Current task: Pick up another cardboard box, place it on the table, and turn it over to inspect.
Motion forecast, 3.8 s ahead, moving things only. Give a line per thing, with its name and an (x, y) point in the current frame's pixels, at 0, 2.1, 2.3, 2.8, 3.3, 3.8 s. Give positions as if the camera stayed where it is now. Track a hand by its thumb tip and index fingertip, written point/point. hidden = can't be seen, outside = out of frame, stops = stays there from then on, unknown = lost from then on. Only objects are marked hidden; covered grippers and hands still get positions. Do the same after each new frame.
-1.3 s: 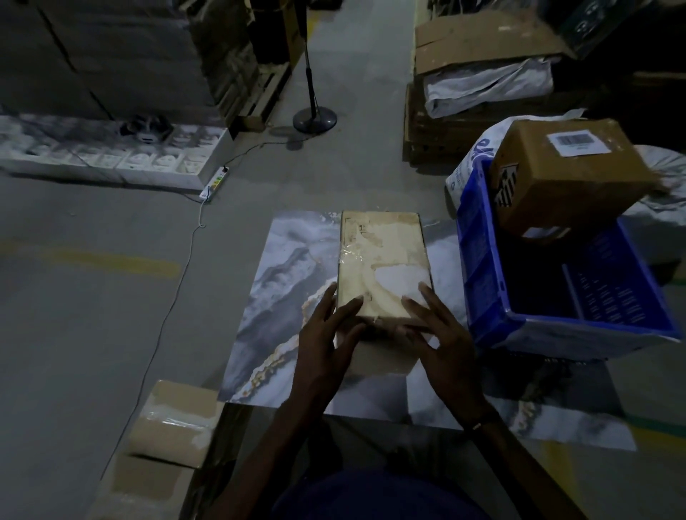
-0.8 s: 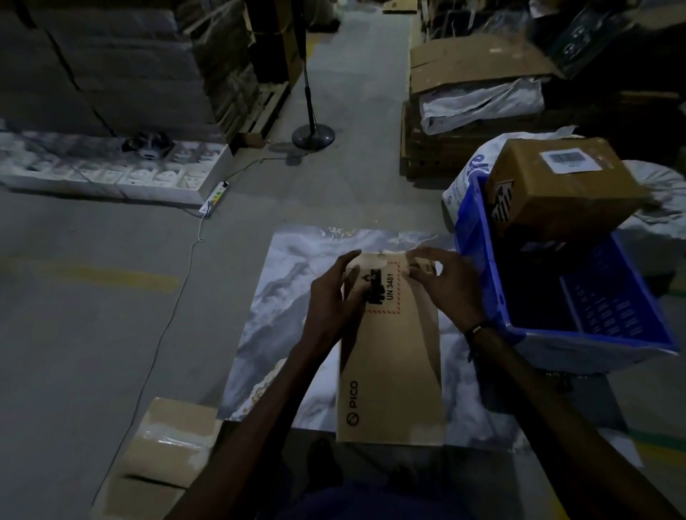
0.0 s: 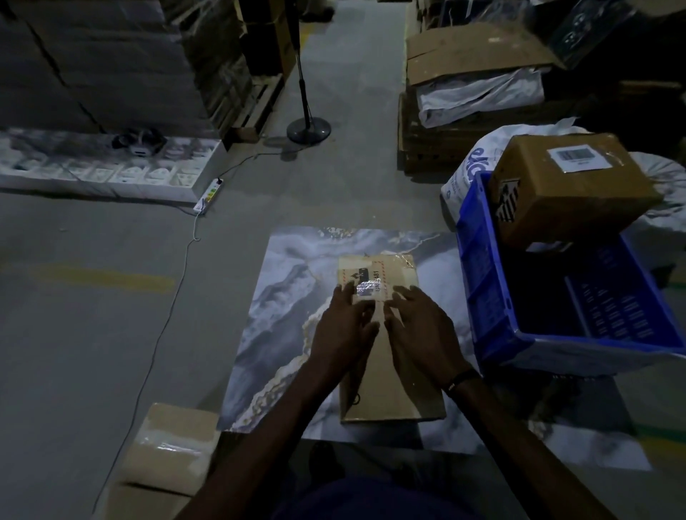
PICO cardboard box with torn patches: (386, 338) hidden (386, 324) (392, 324) (392, 324) (397, 328)

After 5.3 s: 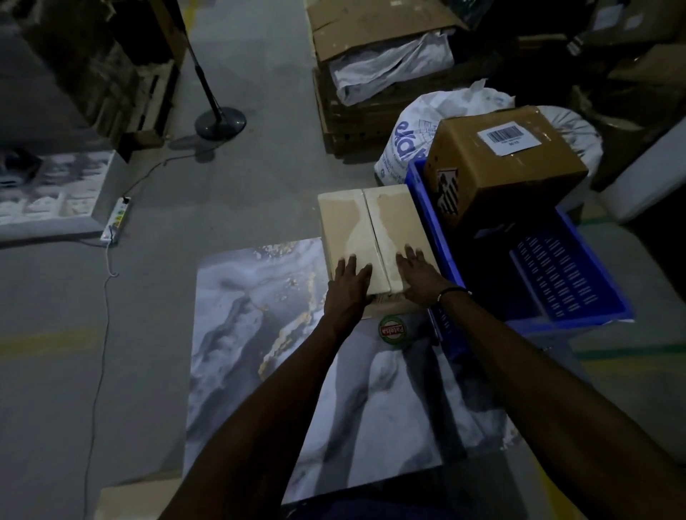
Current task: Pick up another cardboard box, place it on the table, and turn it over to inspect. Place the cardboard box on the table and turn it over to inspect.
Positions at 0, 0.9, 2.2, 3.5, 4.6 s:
PICO cardboard box with torn patches: (375, 247) (374, 277) stops
PICO cardboard box with clear tape and barcode label: (137, 502) (137, 502) (137, 502) outside (289, 402)
left hand: (371, 300)/(367, 267) (221, 494)/(218, 499) outside outside (244, 447)/(215, 419)
right hand: (408, 289)/(403, 252) (263, 436)/(245, 423) (146, 510)/(141, 479) outside/(64, 491) (326, 393)/(330, 366)

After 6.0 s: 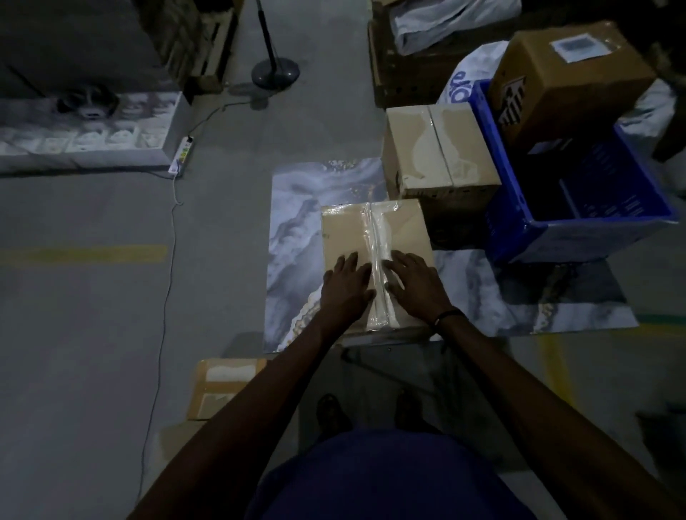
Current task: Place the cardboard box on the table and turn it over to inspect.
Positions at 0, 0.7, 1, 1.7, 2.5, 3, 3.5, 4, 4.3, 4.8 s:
left hand: (375, 291)/(370, 262) (382, 311)/(372, 281) (376, 283)/(367, 246) (374, 293)/(368, 264) (373, 305)/(361, 278) (374, 285)/(359, 251) (379, 282)/(327, 248) (361, 270)/(319, 249) (354, 260)/(318, 238) (350, 270)/(317, 231)
right hand: (388, 285)/(387, 261) (398, 302)/(399, 279) (394, 269)/(391, 248) (401, 286)/(396, 265) (407, 301)/(410, 274) (404, 278)/(408, 254) (408, 269)/(427, 255) (411, 257)/(427, 250) (412, 251)/(411, 236) (423, 273)/(424, 227)

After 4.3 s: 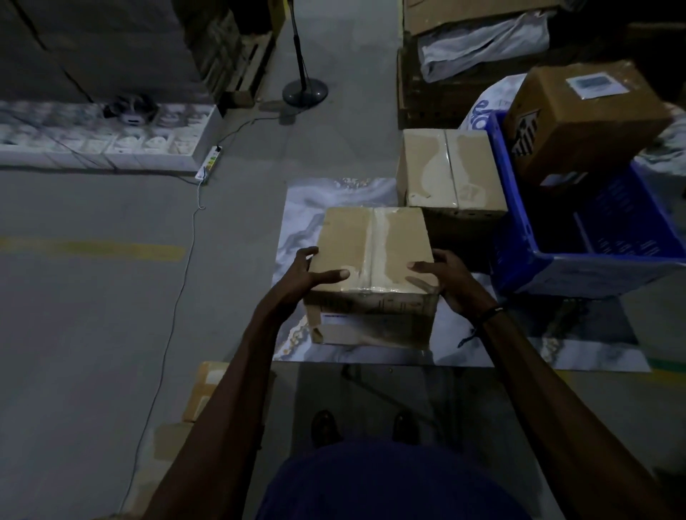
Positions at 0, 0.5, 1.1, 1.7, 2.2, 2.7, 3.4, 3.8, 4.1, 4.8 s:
PICO cardboard box with clear tape and barcode label: (372, 274) (373, 283) (382, 274) (387, 269) (387, 264) (386, 261) (387, 261) (387, 262) (385, 262) (384, 255)
left hand: (349, 276)/(319, 252) (344, 285)/(319, 244) (354, 258)/(326, 230) (377, 254)/(365, 234) (389, 247)/(378, 237) (372, 251)/(370, 244) (378, 248)/(363, 243) (376, 246)/(381, 226) (375, 246)/(375, 228) (384, 229)/(364, 215)
right hand: (410, 272)/(411, 258) (418, 295)/(423, 249) (432, 229)/(443, 203) (414, 240)/(408, 230) (394, 244)/(391, 237) (396, 249)/(394, 241) (401, 248)/(409, 238) (404, 247)/(399, 224) (406, 242)/(419, 221) (420, 227)/(445, 195)

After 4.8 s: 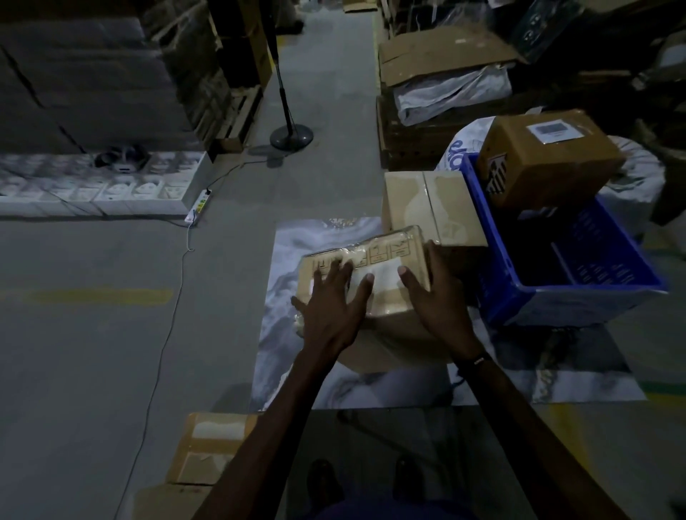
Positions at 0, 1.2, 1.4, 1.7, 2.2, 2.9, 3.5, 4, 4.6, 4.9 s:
PICO cardboard box with clear tape and barcode label: (371, 298) (384, 314) stops
left hand: (369, 274)/(350, 259) (339, 291)/(337, 284) (326, 294)/(321, 293) (346, 308)/(318, 284) (367, 308)/(363, 295) (359, 312)/(353, 307) (377, 317)/(365, 302) (389, 315)/(382, 311) (363, 317)/(358, 300) (364, 316)/(358, 300)
right hand: (404, 270)/(426, 239) (412, 292)/(424, 275) (404, 300)/(417, 280) (401, 303)/(406, 283) (382, 300)/(379, 290) (400, 307)/(399, 296) (403, 305)/(408, 288) (396, 306)/(395, 297) (413, 306)/(432, 284) (422, 309)/(446, 279)

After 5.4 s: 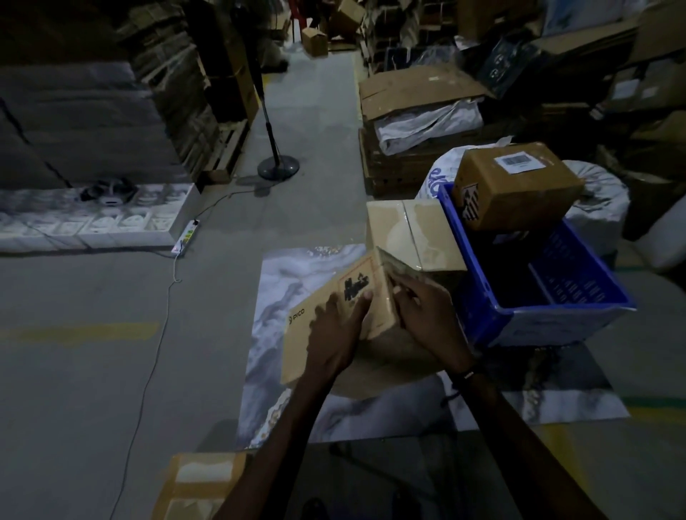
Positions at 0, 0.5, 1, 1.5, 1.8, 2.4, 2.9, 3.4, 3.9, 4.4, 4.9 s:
left hand: (365, 291)/(355, 295) (339, 289)/(336, 288) (311, 302)/(302, 285) (315, 313)/(316, 301) (344, 316)/(344, 308) (357, 321)/(360, 315) (358, 324)/(353, 311) (355, 322)/(354, 303) (354, 323)/(346, 319) (355, 323)/(347, 316) (354, 300)/(336, 290)
right hand: (400, 285)/(391, 279) (369, 300)/(378, 282) (349, 302)/(359, 286) (358, 308)/(359, 298) (362, 308)/(361, 299) (366, 317)/(362, 299) (376, 312)/(376, 294) (377, 315)/(374, 299) (380, 316)/(379, 307) (388, 316)/(404, 297) (374, 297)/(396, 264)

